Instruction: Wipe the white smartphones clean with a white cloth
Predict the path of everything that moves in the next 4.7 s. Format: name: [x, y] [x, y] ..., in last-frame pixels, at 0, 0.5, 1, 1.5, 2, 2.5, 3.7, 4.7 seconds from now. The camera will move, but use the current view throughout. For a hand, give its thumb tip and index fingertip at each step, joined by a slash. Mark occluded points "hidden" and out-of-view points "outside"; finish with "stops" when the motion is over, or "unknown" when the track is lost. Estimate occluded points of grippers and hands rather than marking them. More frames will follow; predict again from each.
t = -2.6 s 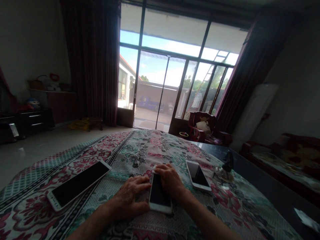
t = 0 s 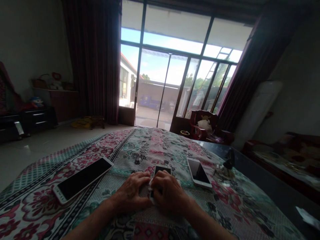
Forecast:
white cloth: [151, 189] [156, 175] [167, 169] [158, 178] [167, 166] [151, 179] [155, 173] [148, 182]
left hand: [148, 204]/[153, 182] [146, 203]/[153, 181] [143, 192]/[152, 181] [143, 186]/[151, 179] [144, 185]/[150, 180] [144, 185]/[149, 183] [156, 199]/[149, 179] [152, 197]/[149, 180]
right hand: [157, 190]/[152, 190] [160, 177]/[156, 178] [171, 169]/[167, 170] [161, 184]/[157, 186] [169, 169]/[164, 169] [156, 185]/[149, 185] [161, 179]/[152, 179] [153, 183]/[150, 188]

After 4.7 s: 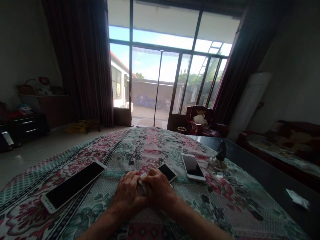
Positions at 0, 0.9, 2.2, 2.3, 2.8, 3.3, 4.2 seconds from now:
white cloth: [142, 181] [151, 174] [169, 203] [168, 212] [174, 187] [157, 175] [156, 171]
left hand: [147, 195]/[143, 180] [149, 197]/[142, 182] [146, 197]/[143, 176] [146, 197]/[144, 176] [146, 196]/[143, 176] [142, 191]/[140, 172] [142, 190]/[141, 171]
right hand: [147, 182]/[144, 187] [154, 175]/[153, 180] [161, 184]/[158, 188] [157, 190]/[154, 194] [169, 170]/[167, 174] [157, 177]/[154, 181] [159, 176]/[155, 178]

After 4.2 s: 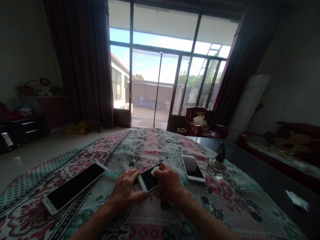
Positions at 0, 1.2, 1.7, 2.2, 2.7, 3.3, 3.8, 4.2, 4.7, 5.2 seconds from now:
white smartphone: [154, 177] [154, 178] [155, 177] [155, 176] [156, 177] [153, 182] stops
white cloth: [157, 173] [160, 165] [143, 174] [143, 174] [140, 182] [167, 175] [146, 188] [165, 172] [149, 174] [163, 167]
left hand: [143, 192]/[141, 173] [143, 191]/[139, 173] [141, 190]/[141, 174] [142, 190]/[141, 173] [140, 192]/[140, 181] [140, 198]/[139, 181] stops
right hand: [159, 177]/[155, 179] [162, 171]/[156, 169] [145, 184]/[139, 180] [143, 181]/[138, 175] [142, 190]/[138, 187] [171, 182]/[163, 178] [150, 196]/[144, 192] [168, 181]/[161, 173] [147, 182]/[144, 178] [165, 173]/[159, 169]

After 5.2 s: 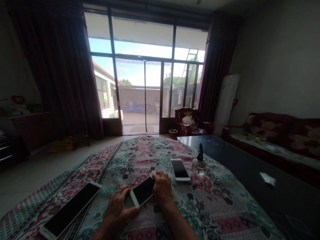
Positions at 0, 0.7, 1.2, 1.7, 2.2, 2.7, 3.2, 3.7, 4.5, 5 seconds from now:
white cloth: [154, 175] [154, 177] [146, 184] [137, 184] [137, 197] [134, 190] [151, 183] [149, 179] [146, 180] [152, 175]
right hand: [156, 179]/[151, 176] [155, 181]/[149, 178] [148, 191]/[142, 188] [137, 192]/[133, 191] [140, 206]/[133, 205] [135, 198]/[129, 194] [155, 188]/[147, 186] [150, 185]/[145, 183] [147, 187]/[143, 184] [154, 179]/[149, 177]

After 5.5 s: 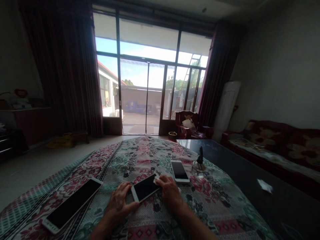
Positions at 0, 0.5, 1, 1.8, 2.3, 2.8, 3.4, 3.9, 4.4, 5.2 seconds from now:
white cloth: [157, 180] [143, 190] [157, 178] [150, 176] [136, 184] [155, 174] [158, 182] [152, 183] [134, 192] [136, 191]
right hand: [162, 186]/[154, 182] [144, 198]/[139, 195] [160, 184]/[154, 180] [151, 181]/[147, 180] [135, 191]/[133, 190] [158, 178]/[151, 175] [164, 188]/[156, 183] [158, 191]/[150, 184] [139, 202]/[134, 196] [140, 193]/[134, 195]

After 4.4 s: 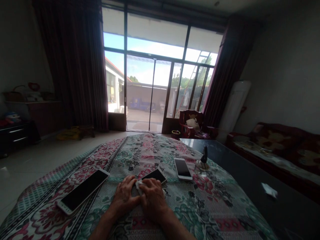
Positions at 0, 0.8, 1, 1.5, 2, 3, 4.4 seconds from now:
white smartphone: [151, 181] [151, 182] [151, 181] [152, 182] [150, 182] [149, 184] [147, 186]
white cloth: [139, 185] [141, 184] [141, 179] [143, 187] [160, 176] [161, 174] [142, 188]
left hand: [139, 195]/[138, 181] [140, 196]/[138, 181] [140, 196]/[138, 181] [138, 197]/[137, 181] [139, 197]/[137, 181] [139, 197]/[138, 181] [131, 200]/[136, 179]
right hand: [144, 194]/[139, 188] [145, 186]/[139, 187] [143, 185]/[138, 182] [146, 191]/[140, 191] [162, 180]/[158, 177] [162, 179]/[158, 175] [146, 196]/[139, 190]

